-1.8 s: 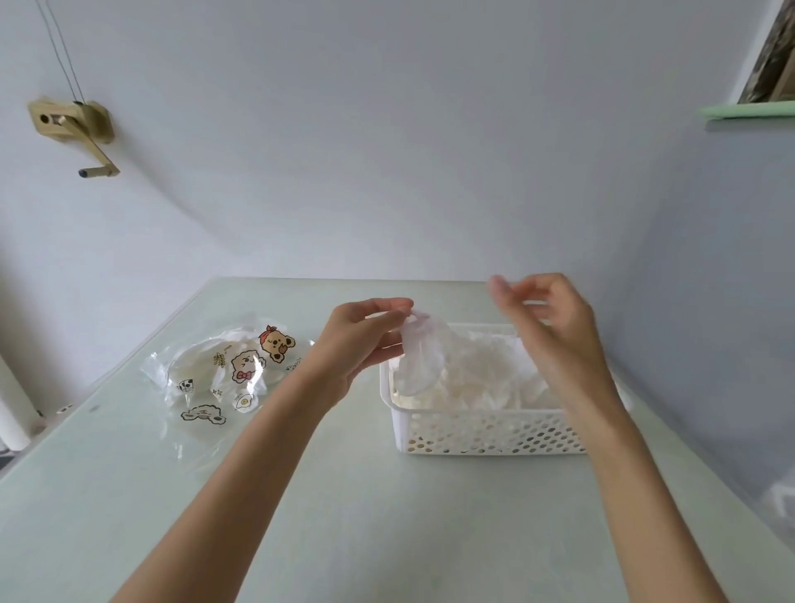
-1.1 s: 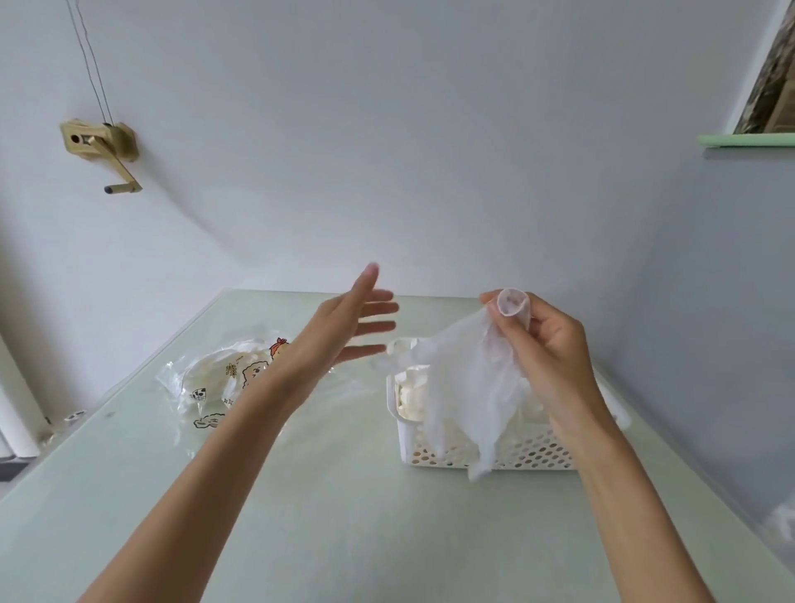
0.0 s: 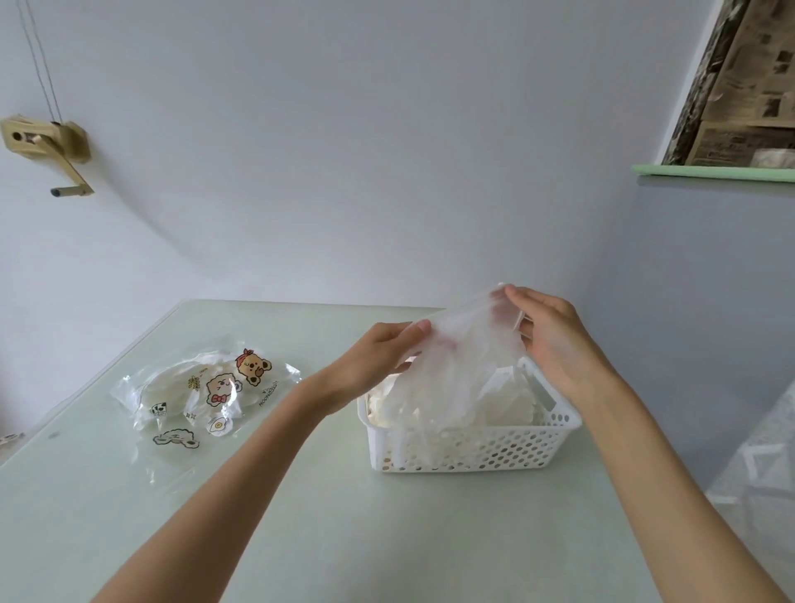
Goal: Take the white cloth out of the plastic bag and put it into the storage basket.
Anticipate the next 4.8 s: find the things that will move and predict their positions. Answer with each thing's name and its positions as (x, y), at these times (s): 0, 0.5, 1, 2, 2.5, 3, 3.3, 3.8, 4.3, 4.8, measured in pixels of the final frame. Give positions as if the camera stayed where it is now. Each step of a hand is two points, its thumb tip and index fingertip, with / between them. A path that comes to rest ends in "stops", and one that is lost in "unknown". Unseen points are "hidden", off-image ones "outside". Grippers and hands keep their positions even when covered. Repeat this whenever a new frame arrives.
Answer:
clear plastic bag with cartoon bears: (199, 400) (199, 400) (199, 400) (199, 400) (204, 394) (214, 409) (223, 406) (244, 407) (244, 396) (225, 402)
thin white glove: (453, 367) (443, 322) (441, 380) (441, 386) stops
left hand: (429, 323)/(455, 343) (414, 272)/(403, 305) (433, 299)/(417, 303) (339, 380)/(320, 349) (208, 420)/(202, 428) (212, 394)/(192, 383) (219, 393)/(191, 370) (221, 386)/(235, 392) (219, 377)/(223, 370) (172, 441)/(188, 402)
right hand: (501, 291)/(484, 296) (498, 284)/(486, 297) (505, 345)/(507, 355) (475, 347)/(463, 343) (263, 445)/(260, 446) (257, 438)/(266, 444) (252, 435)/(259, 436) (285, 401)/(280, 431) (256, 419)/(275, 432) (285, 395)/(289, 403)

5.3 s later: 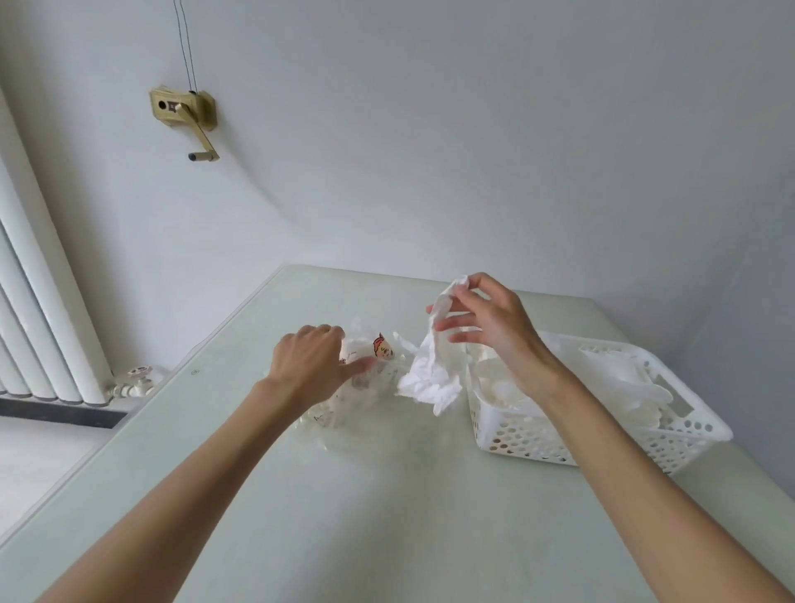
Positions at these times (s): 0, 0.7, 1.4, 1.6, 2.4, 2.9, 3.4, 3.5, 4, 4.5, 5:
clear plastic bag with cartoon bears: (358, 383) (337, 377) stops
thin white glove: (435, 361) (560, 315) (679, 362) (668, 358) (594, 301) (570, 370) (566, 375) (564, 376) (586, 377) (567, 376) (572, 370)
left hand: (375, 354)/(340, 332) (560, 307)/(549, 323) (645, 342)/(580, 354) (642, 331)/(615, 351) (538, 233)/(514, 271) (538, 300)/(523, 289) (559, 385)/(553, 332) (550, 383)/(562, 337) (541, 374)/(545, 368) (584, 413)/(546, 339) (593, 367)/(542, 335)
right hand: (454, 284)/(455, 299) (573, 310)/(565, 334) (679, 300)/(654, 300) (688, 285)/(675, 303) (648, 250)/(666, 294) (621, 325)/(640, 345) (579, 372)/(575, 351) (582, 365)/(577, 343) (601, 392)/(597, 389) (581, 377)/(579, 350) (591, 368)/(596, 339)

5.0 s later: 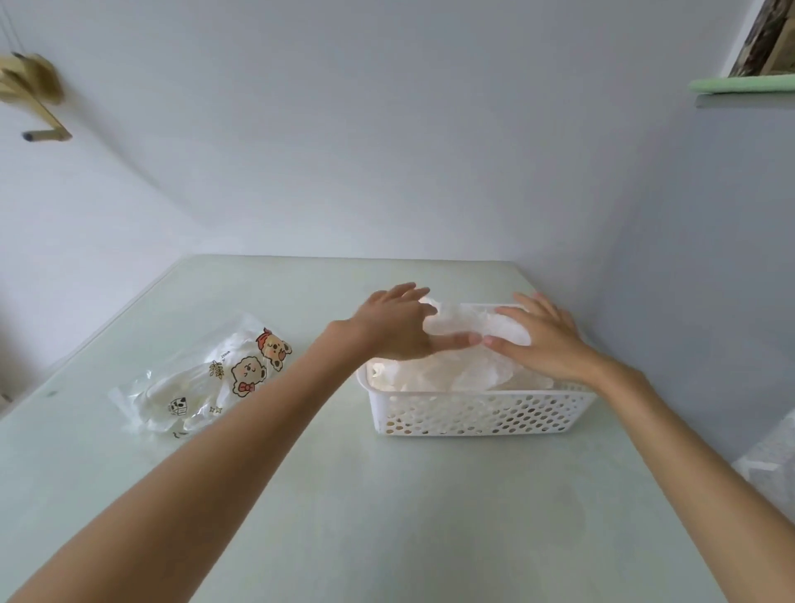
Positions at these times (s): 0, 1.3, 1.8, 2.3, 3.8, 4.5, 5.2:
clear plastic bag with cartoon bears: (209, 379) (218, 372) (214, 360) (239, 379) (204, 365) stops
thin white glove: hidden (209, 393) (207, 372) (236, 336) (433, 329) (460, 297) (477, 270)
left hand: (475, 336)/(436, 307) (161, 333)/(153, 346) (162, 333)/(156, 332) (201, 331)/(195, 329) (418, 273)/(399, 291) (375, 242)/(394, 299) (421, 211)/(435, 235)
right hand: (485, 336)/(494, 304) (224, 380)/(238, 377) (222, 366)/(224, 366) (280, 282)/(279, 300) (512, 262)/(528, 264) (522, 212)/(502, 231) (520, 164)/(525, 190)

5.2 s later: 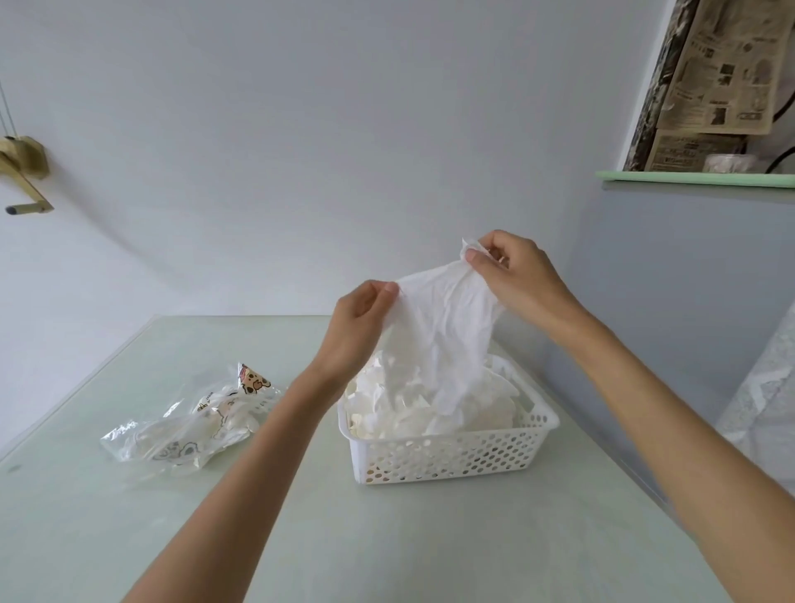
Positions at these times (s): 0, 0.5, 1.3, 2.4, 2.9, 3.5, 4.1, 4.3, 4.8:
clear plastic bag with cartoon bears: (199, 425) (199, 425) (199, 425) (199, 425) (205, 417) (204, 429) (187, 427) (191, 420) (204, 410)
thin white glove: (441, 329) (414, 289) (434, 388) stops
thin white glove: hidden hidden hidden hidden hidden hidden (230, 429) (224, 436) (250, 444)
left hand: (394, 282)/(406, 301) (365, 238)/(367, 247) (387, 305)/(393, 306) (355, 371)/(342, 320) (185, 408)/(166, 436) (198, 390)/(180, 413) (193, 386)/(186, 416) (181, 399)/(161, 403) (239, 420)/(223, 392)
right hand: (469, 247)/(474, 265) (468, 245)/(463, 254) (491, 335)/(499, 324) (438, 355)/(431, 344) (243, 445)/(244, 470) (251, 429)/(249, 432) (213, 425)/(226, 422) (221, 441)/(221, 450) (266, 424)/(268, 436)

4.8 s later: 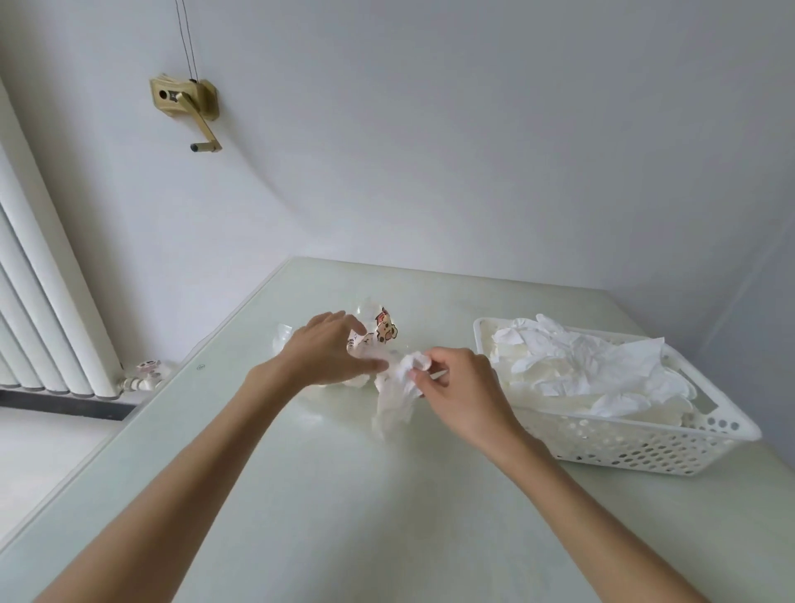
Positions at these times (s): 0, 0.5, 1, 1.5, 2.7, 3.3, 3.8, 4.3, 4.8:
thin white glove: (397, 385) (428, 403) (463, 331) (602, 335) (775, 330) (706, 330) (680, 265) (619, 357) (613, 362)
left hand: (384, 361)/(366, 332) (420, 372)/(418, 354) (418, 274)/(413, 299) (535, 343)/(539, 306) (664, 305)/(657, 294) (592, 268)/(584, 286) (567, 211)/(563, 216) (574, 314)/(546, 306) (596, 391)/(567, 321)
right hand: (413, 370)/(414, 381) (428, 311)/(420, 320) (458, 313)/(453, 325) (541, 289)/(550, 263) (696, 213)/(720, 208) (694, 300)/(658, 302) (646, 223)/(640, 229) (662, 345)/(667, 324) (593, 364)/(588, 335)

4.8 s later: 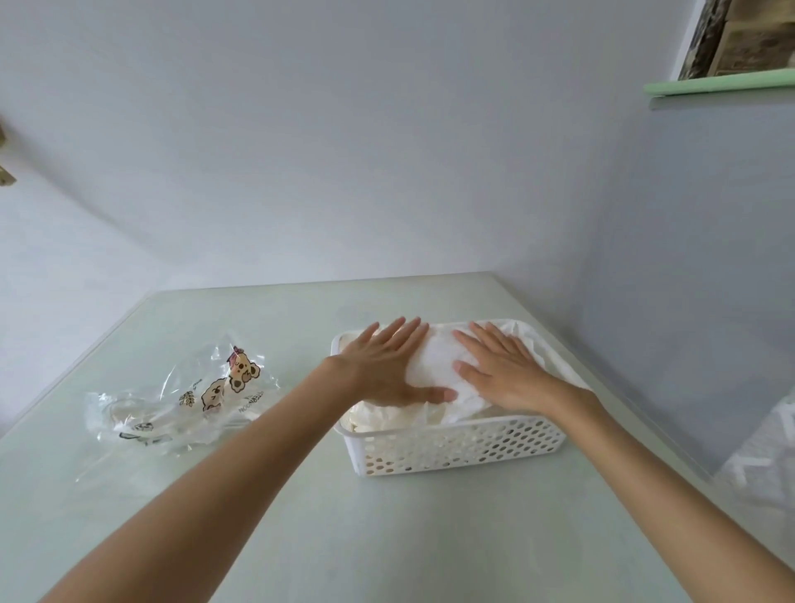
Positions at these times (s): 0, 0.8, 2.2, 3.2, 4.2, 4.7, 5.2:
clear plastic bag with cartoon bears: (184, 404) (184, 404) (128, 442) (120, 452) (131, 450) stops
thin white glove: (441, 367) (363, 423) stops
thin white glove: hidden hidden (239, 466) (222, 460) (264, 431) (276, 387) (283, 345)
thin white glove: hidden hidden hidden hidden (241, 491) (252, 479) (240, 489)
left hand: (452, 391)/(426, 320) (218, 383)/(200, 354) (248, 492)/(220, 432) (244, 490)/(244, 447) (245, 500)/(242, 461) (244, 497)/(241, 464) (236, 470)/(237, 449)
right hand: (454, 360)/(452, 329) (411, 362)/(413, 320) (271, 477)/(252, 459) (227, 418)/(232, 429) (253, 416)/(270, 417) (287, 335)/(295, 354) (302, 295)/(300, 312)

